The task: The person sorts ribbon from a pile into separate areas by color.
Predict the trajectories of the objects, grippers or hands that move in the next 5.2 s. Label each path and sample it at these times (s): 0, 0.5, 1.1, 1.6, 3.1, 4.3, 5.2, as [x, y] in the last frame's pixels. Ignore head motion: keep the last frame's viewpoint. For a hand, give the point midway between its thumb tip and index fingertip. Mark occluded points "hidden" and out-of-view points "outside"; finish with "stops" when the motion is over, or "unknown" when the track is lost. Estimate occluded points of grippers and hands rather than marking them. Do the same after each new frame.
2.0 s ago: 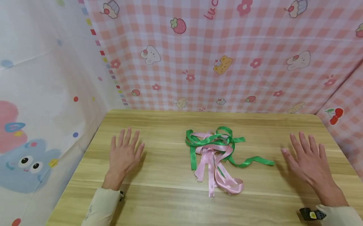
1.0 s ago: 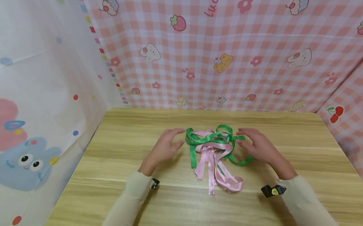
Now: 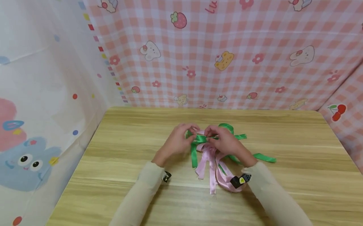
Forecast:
green satin ribbon: [203, 138] [205, 125] [208, 127] [211, 131] [215, 132] [210, 118] [209, 118]
left hand: [196, 132] [193, 120] [178, 123] [164, 125] [139, 120] [148, 113] [149, 113]
right hand: [204, 137] [213, 121] [237, 119] [255, 124] [288, 131] [268, 116] [267, 116]

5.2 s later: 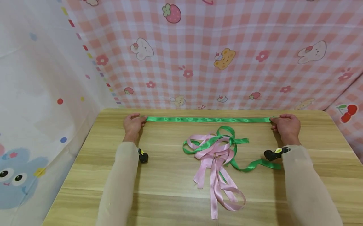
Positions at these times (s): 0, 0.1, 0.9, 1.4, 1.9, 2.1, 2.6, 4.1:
green satin ribbon: [235, 146] [235, 146] [235, 146] [235, 146] [234, 142] [233, 142] [236, 142] [215, 147]
left hand: [145, 115] [145, 115] [173, 118] [212, 124] [217, 128] [216, 130] [220, 134] [169, 136]
right hand: [270, 117] [271, 116] [246, 123] [231, 127] [228, 129] [229, 130] [233, 129] [257, 147]

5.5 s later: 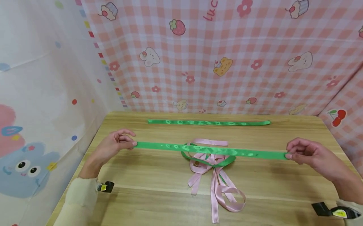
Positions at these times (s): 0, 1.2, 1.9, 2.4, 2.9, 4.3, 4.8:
green satin ribbon: [210, 150] [208, 147] [207, 130] [208, 126] stops
left hand: [137, 139] [136, 140] [144, 125] [146, 122] [146, 122] [143, 123] [142, 126]
right hand: [281, 151] [276, 143] [268, 128] [267, 126] [266, 125] [269, 125] [258, 128]

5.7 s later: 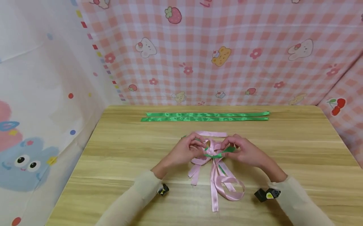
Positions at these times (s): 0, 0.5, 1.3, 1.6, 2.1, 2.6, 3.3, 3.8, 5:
green satin ribbon: [214, 156] [216, 156] [213, 136] [213, 129] [214, 130] [212, 133] [211, 138] [211, 138] [206, 128]
left hand: [203, 146] [213, 152] [195, 132] [183, 125] [161, 125] [152, 130] [139, 133] [134, 131] [137, 125]
right hand: [219, 151] [217, 153] [234, 131] [247, 125] [270, 124] [270, 128] [279, 135] [286, 135] [271, 123]

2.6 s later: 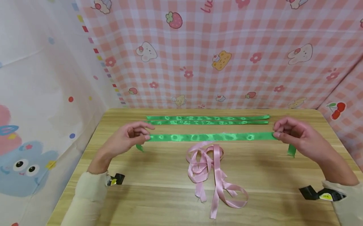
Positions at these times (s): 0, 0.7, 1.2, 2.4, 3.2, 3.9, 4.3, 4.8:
green satin ribbon: [212, 137] [212, 142] [212, 141] [207, 131] [205, 126] stops
left hand: [152, 133] [139, 136] [134, 134] [138, 128] [141, 123] stops
right hand: [270, 132] [279, 138] [287, 139] [272, 127] [266, 123] stops

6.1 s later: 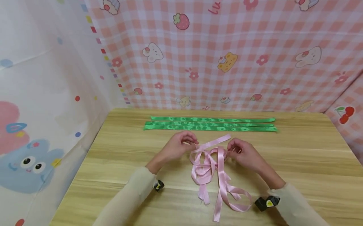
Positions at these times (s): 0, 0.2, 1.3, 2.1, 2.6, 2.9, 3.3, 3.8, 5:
pink satin ribbon: [221, 154] [221, 154] [216, 144] [224, 143] [220, 136] [216, 139] [213, 142] [211, 138] [208, 145]
left hand: [196, 142] [208, 142] [212, 138] [211, 136] [180, 128] [168, 129] [155, 132] [149, 131] [143, 138]
right hand: [225, 150] [220, 150] [218, 141] [233, 137] [256, 135] [261, 137] [270, 140] [271, 134] [269, 142]

